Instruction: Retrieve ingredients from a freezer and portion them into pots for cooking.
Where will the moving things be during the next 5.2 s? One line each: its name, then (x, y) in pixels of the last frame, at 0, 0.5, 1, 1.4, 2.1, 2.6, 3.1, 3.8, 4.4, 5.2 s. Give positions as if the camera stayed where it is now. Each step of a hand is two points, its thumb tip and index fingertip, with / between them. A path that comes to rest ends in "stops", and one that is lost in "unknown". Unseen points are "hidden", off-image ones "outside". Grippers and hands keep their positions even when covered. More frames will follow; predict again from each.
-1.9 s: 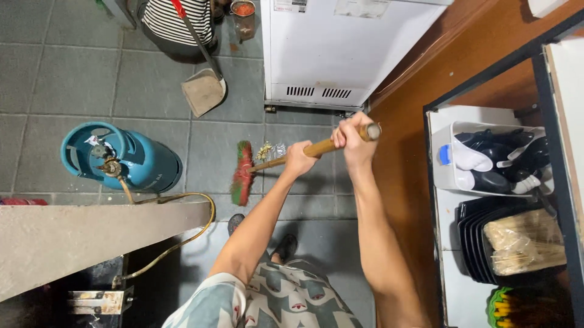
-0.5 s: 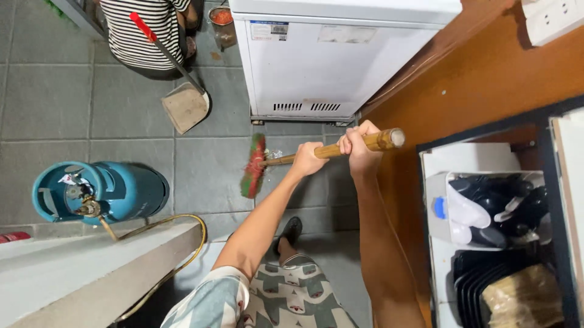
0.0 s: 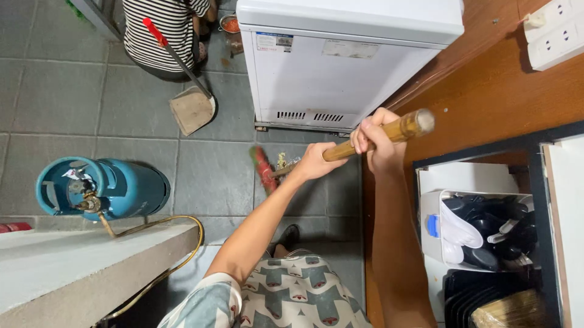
broom with bamboo handle and red-green head: (319, 159) (321, 161) (306, 135) (319, 134) (326, 126) (328, 125) (367, 121) (457, 115) (461, 108) (443, 67)
left hand: (344, 159)/(334, 155) (338, 159)/(333, 156) (323, 138)/(315, 137) (331, 147)/(333, 140) (337, 139)/(335, 134) (339, 142)/(337, 137) (384, 140)/(381, 134) (447, 135)/(449, 120) (434, 123)/(441, 111) (355, 11)/(357, 10)
right hand: (365, 120)/(376, 136) (349, 127)/(359, 138) (298, 148)/(308, 147) (320, 144)/(338, 146) (343, 119)/(346, 128) (350, 117)/(356, 125) (425, 96)/(426, 101) (495, 91)/(494, 99) (463, 106)/(483, 112) (355, 5)/(366, 5)

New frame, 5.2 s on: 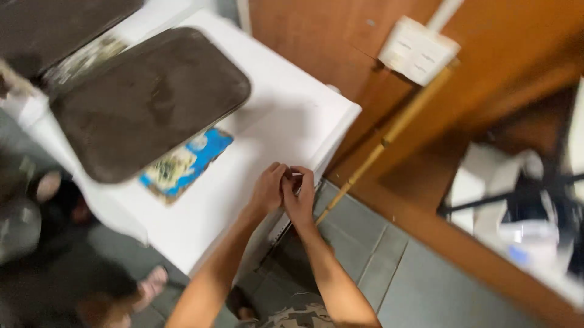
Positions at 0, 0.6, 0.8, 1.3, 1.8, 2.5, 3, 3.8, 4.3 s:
wet brown serving tray: (151, 102) (151, 102) (151, 102) (182, 118) (207, 106) (220, 118) (124, 42) (20, 28) (20, 28)
beige cleaning cloth: (14, 82) (14, 82) (14, 82) (14, 82) (14, 82) (14, 82) (14, 82) (18, 59) (36, 90)
left hand: (288, 179)/(288, 177) (288, 175)/(285, 172) (238, 142)/(236, 130) (224, 150)/(224, 138) (184, 154)/(185, 152) (146, 81)/(138, 85) (19, 14)/(17, 24) (80, 81)/(77, 65) (94, 135)/(95, 116)
right hand: (285, 178)/(292, 169) (286, 176)/(299, 171) (243, 168)/(257, 152) (238, 132)/(256, 132) (265, 137)/(277, 149) (271, 139)/(285, 157) (198, 55)/(213, 73) (121, 71)/(129, 62) (108, 145)/(116, 125)

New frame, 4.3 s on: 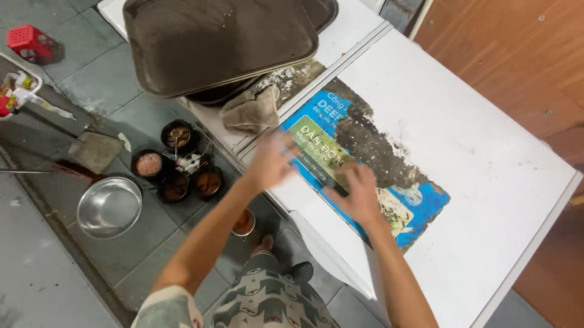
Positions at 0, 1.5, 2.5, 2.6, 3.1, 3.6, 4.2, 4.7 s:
white chest freezer lid with blue sticker: (411, 173) (403, 166) (528, 83) stops
left hand: (295, 170)/(298, 151) (331, 217)/(323, 185) (442, 183)/(450, 154) (447, 184)/(453, 155) (423, 170)/(434, 141) (346, 164)/(344, 152) (302, 155)/(300, 150) (324, 141)/(323, 147)
right hand: (325, 191)/(337, 173) (375, 220)/(391, 236) (504, 194)/(577, 183) (514, 198)/(576, 191) (493, 185)/(527, 183) (453, 157)/(455, 143) (495, 138)/(443, 125) (512, 144)/(462, 130)

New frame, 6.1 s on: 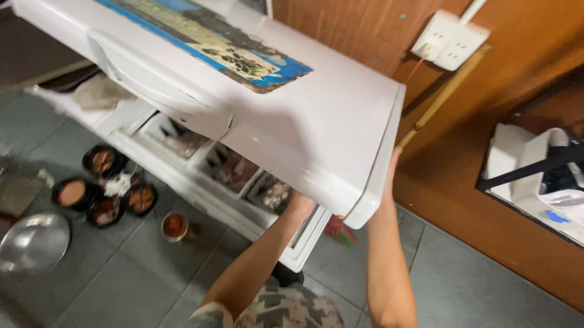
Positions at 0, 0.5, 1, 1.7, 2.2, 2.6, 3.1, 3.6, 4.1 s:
white chest freezer lid with blue sticker: (246, 91) (245, 129) (245, 129) (245, 129) hidden hidden hidden hidden hidden
small clear plastic bag: hidden (353, 237) (367, 213) (516, 292) outside outside outside outside outside
portion of frozen meat pieces: hidden (353, 237) (365, 210) (518, 286) outside outside outside outside outside
left hand: (318, 176)/(315, 166) (350, 241)/(347, 243) (370, 226)/(361, 218) (512, 297)/(504, 279) outside outside outside outside outside
right hand: (398, 146)/(366, 133) (340, 182)/(346, 199) (374, 214)/(376, 221) (524, 311)/(522, 314) outside outside outside outside outside

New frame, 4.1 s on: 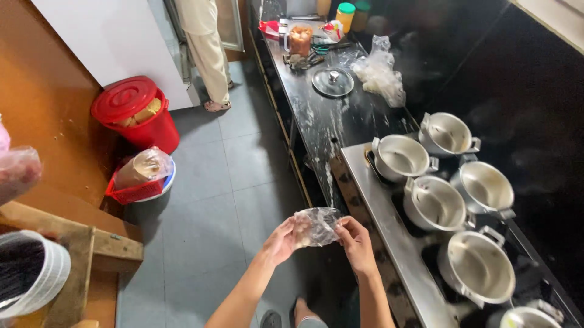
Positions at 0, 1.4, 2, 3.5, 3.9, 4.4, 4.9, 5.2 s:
small clear plastic bag: (316, 227) (283, 114) (293, 111) (394, 152) (395, 156) (406, 147) (397, 152) (391, 155)
portion of frozen meat pieces: (302, 232) (276, 129) (282, 128) (374, 159) (384, 160) (395, 146) (399, 152) (393, 151)
left hand: (292, 218)/(303, 217) (269, 114)/(273, 116) (275, 106)/(286, 114) (377, 146)/(376, 142) (390, 143)/(382, 142) (407, 136)/(404, 133) (385, 153)/(380, 147) (370, 164)/(368, 155)
right hand: (336, 226)/(336, 230) (294, 97)/(294, 102) (304, 96)/(301, 99) (421, 143)/(419, 142) (415, 158)/(418, 159) (411, 152)/(417, 152) (393, 164)/(392, 170) (389, 166)/(391, 168)

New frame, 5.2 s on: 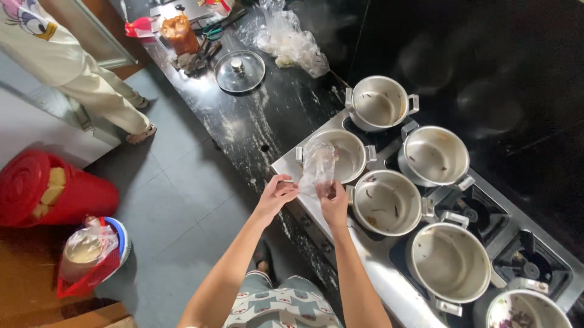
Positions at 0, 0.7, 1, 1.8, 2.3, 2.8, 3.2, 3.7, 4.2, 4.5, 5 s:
small clear plastic bag: (317, 169) (297, 209) (296, 229) (272, 154) (307, 126) (307, 126) hidden hidden hidden hidden hidden
left hand: (295, 193)/(291, 179) (281, 211)/(283, 214) (288, 227)/(295, 225) (269, 162)/(268, 153) (283, 146)/(286, 144) (311, 219)/(313, 222) outside outside outside outside outside
right hand: (317, 185)/(321, 186) (303, 239)/(310, 238) (300, 235)/(305, 233) (269, 159)/(279, 155) (276, 137)/(284, 136) (305, 226)/(312, 224) outside outside outside outside outside

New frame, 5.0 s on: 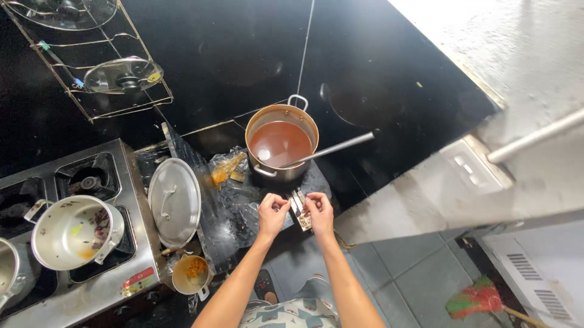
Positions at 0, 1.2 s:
long metal ladle: (333, 149) (287, 158)
left hand: (289, 202)/(285, 204) (316, 155)/(309, 160)
right hand: (307, 199)/(308, 196) (295, 160)/(292, 164)

